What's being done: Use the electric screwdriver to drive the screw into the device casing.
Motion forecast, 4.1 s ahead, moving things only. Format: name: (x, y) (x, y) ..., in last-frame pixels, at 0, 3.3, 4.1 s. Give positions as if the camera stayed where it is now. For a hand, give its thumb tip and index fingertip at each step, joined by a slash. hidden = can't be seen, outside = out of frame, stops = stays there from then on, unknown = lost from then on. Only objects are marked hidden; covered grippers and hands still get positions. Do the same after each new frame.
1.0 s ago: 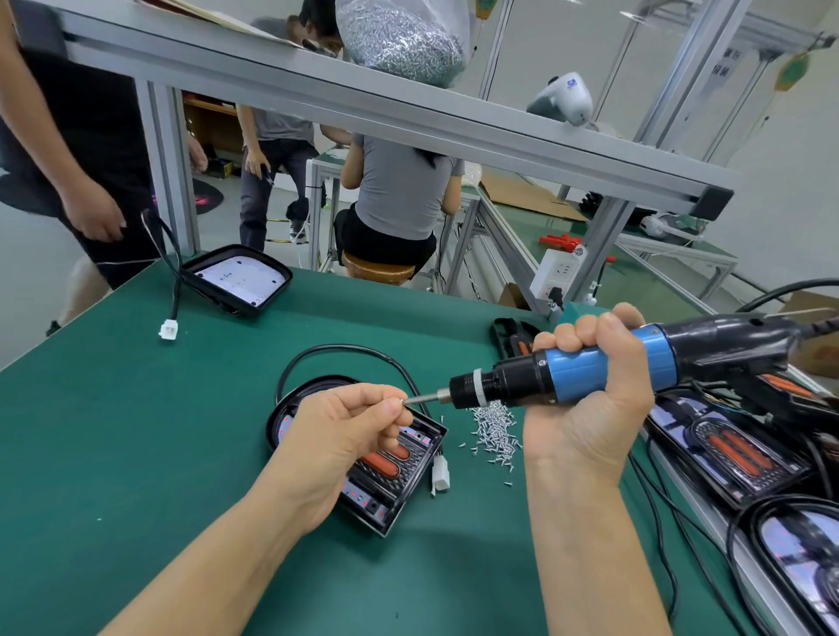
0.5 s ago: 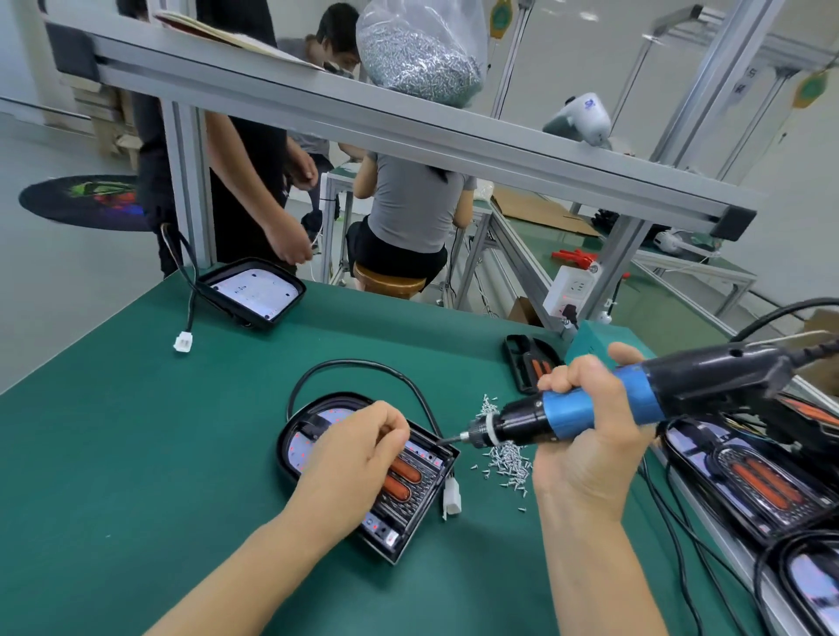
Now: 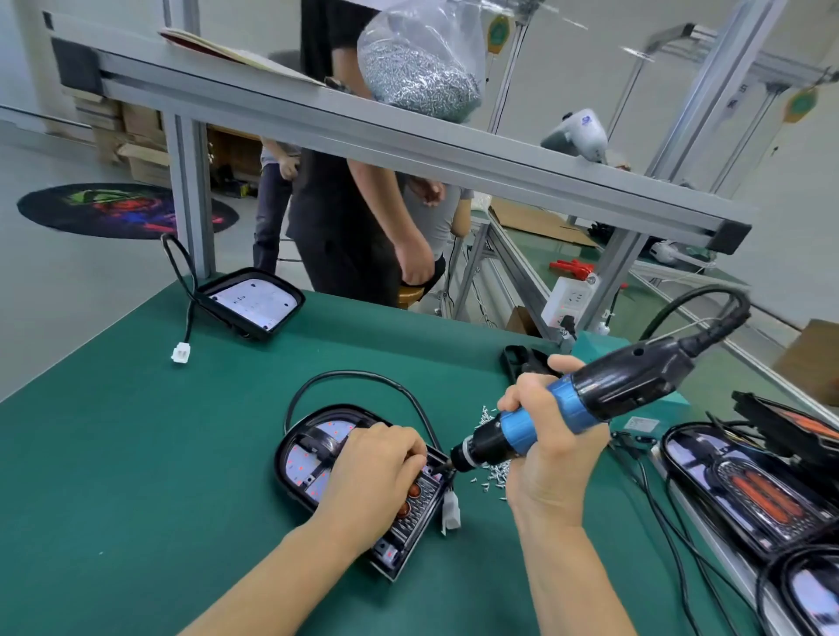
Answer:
blue and black electric screwdriver: (557, 409) (738, 484) (649, 432)
left hand: (423, 446)/(424, 460) (491, 442)/(494, 462) (425, 458)/(430, 468)
right hand: (521, 381)/(552, 365) (693, 429)/(740, 427) (622, 386)/(650, 375)

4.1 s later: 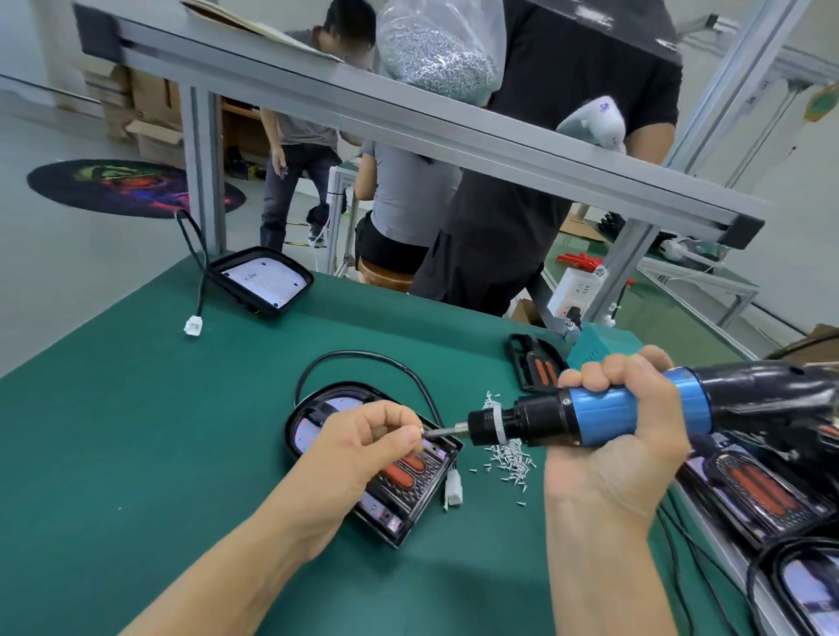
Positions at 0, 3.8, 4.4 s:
blue and black electric screwdriver: (636, 409) (760, 508) (690, 515)
left hand: (418, 434)/(423, 443) (481, 431)/(477, 448) (453, 456)/(455, 464)
right hand: (612, 365)/(640, 354) (722, 453)/(780, 460) (670, 464)/(714, 463)

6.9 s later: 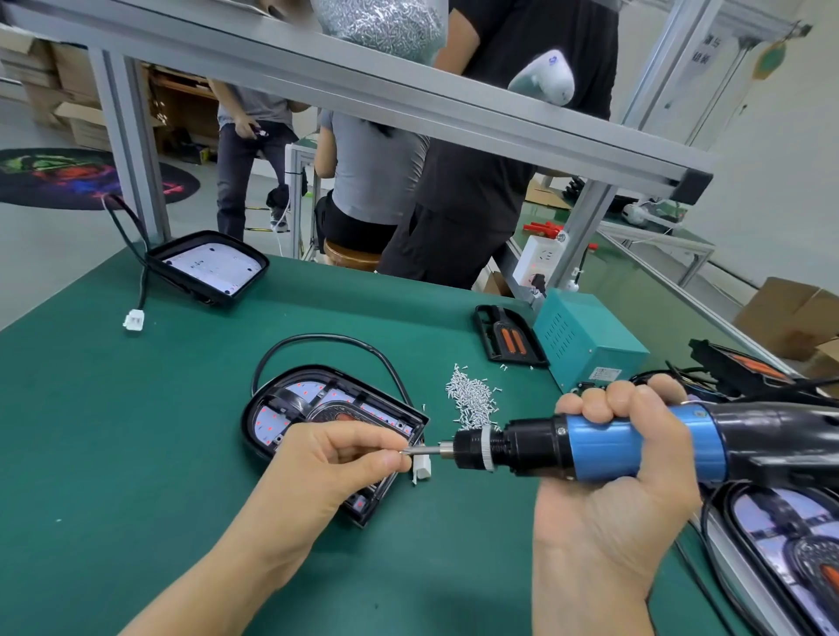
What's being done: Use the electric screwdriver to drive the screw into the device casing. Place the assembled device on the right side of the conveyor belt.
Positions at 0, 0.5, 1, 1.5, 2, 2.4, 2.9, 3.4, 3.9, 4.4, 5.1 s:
blue and black electric screwdriver: (640, 443) (644, 442) (609, 423) (491, 425) (472, 417) (483, 419) (653, 394) (578, 435) (567, 424) (573, 442) (573, 442)
small silver screw: (402, 451) (400, 452) (381, 449) (346, 497) (341, 502) hidden hidden hidden hidden hidden hidden
left hand: (405, 467)/(414, 445) (397, 468)/(408, 441) (384, 453)/(392, 436) (344, 481)/(351, 485) (345, 477)/(349, 483) (342, 478)/(347, 485) (446, 465)/(448, 478) (484, 566)/(494, 537) (473, 471)/(473, 463) (469, 468)/(466, 458) (305, 430)/(236, 401)
right hand: (618, 394)/(661, 389) (620, 394)/(659, 385) (586, 378)/(620, 361) (449, 393)/(485, 361) (435, 392)/(446, 404) (448, 386)/(480, 361) (605, 357)/(669, 332) (542, 428)/(602, 396) (545, 418)/(578, 412) (492, 391)/(498, 367) (386, 409)/(420, 383)

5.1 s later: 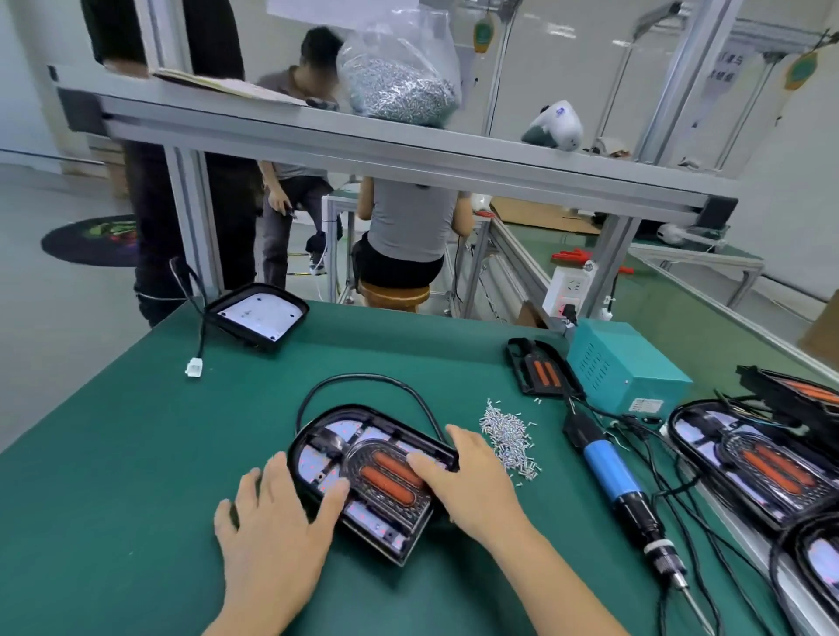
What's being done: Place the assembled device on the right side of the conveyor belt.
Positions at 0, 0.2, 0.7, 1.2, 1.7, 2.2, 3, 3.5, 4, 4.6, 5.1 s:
assembled black lamp with orange strips: (371, 477) (364, 480) (380, 466) (379, 469) (385, 482) (416, 435) (703, 419) outside outside outside outside
left hand: (336, 472)/(273, 445) (338, 469)/(265, 444) (351, 473)/(338, 433) (336, 463)/(315, 423) (351, 464)/(335, 422) (389, 444)/(366, 416) (635, 406)/(651, 406) (801, 406)/(743, 342) outside/(812, 331) (821, 409)/(814, 370) (764, 416)/(781, 375)
right hand: (413, 450)/(445, 422) (394, 452)/(426, 454) (400, 455)/(423, 459) (398, 456)/(401, 455) (401, 470)/(396, 464) (440, 440)/(433, 415) (702, 432)/(718, 398) outside outside outside outside

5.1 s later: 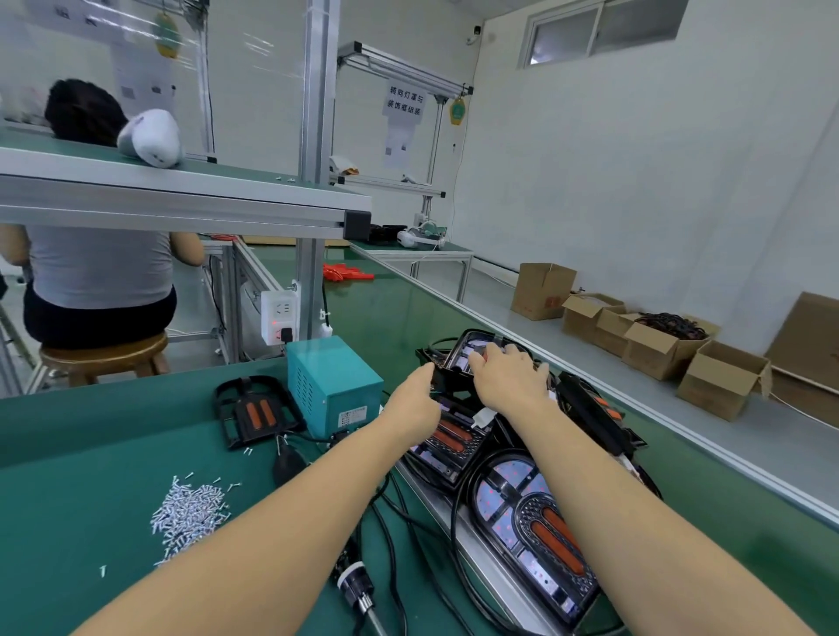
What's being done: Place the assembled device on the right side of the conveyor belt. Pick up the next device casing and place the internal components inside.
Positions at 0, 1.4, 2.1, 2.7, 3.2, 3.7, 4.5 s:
assembled black lamp with orange strips: (475, 359) hidden hidden hidden hidden (432, 369) (432, 369)
left hand: (421, 401)/(432, 359) outside outside outside outside outside outside
right hand: (481, 356)/(490, 353) outside outside outside outside outside (216, 430)/(250, 419)

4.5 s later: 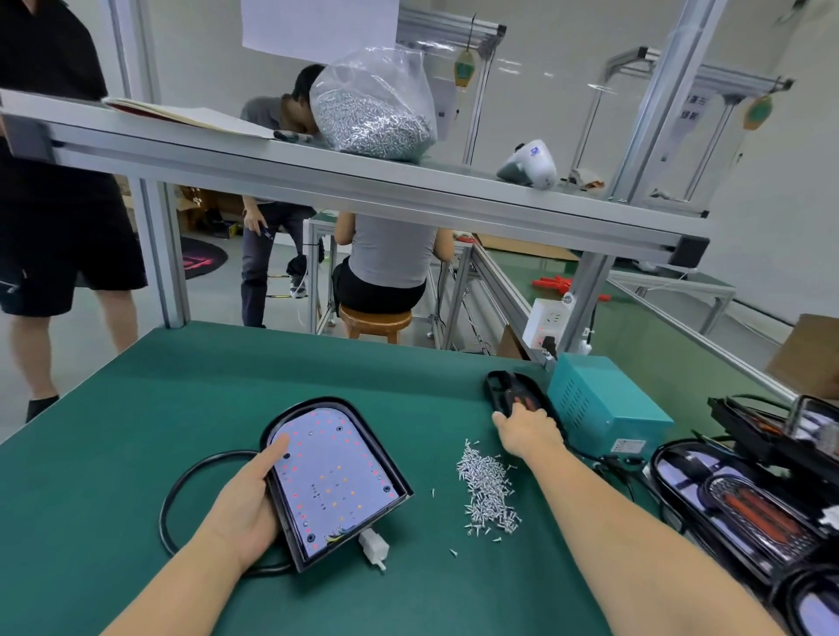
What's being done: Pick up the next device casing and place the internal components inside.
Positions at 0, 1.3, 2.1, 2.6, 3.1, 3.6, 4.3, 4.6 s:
black casing with white LED board: (334, 479) (340, 468) (319, 478) (322, 486) (324, 505) (323, 502) (340, 526) (336, 526)
black insert with orange strips: (520, 400) (402, 375) (318, 475) (323, 488) (328, 505) (327, 503) (341, 527) (340, 527)
left hand: (292, 438)/(319, 444) (264, 421)/(319, 424) (259, 434)/(306, 426) (267, 445)/(288, 439) (264, 491)/(264, 482) (241, 497)/(245, 494) (262, 476)/(253, 466) (255, 487)/(245, 480)
right hand: (500, 410)/(520, 409) (407, 410)/(423, 391) (314, 519)/(348, 469) (370, 480)/(379, 447) (390, 501)/(379, 471) (383, 575)/(391, 569) (383, 435)/(387, 444) (444, 485)/(433, 474)

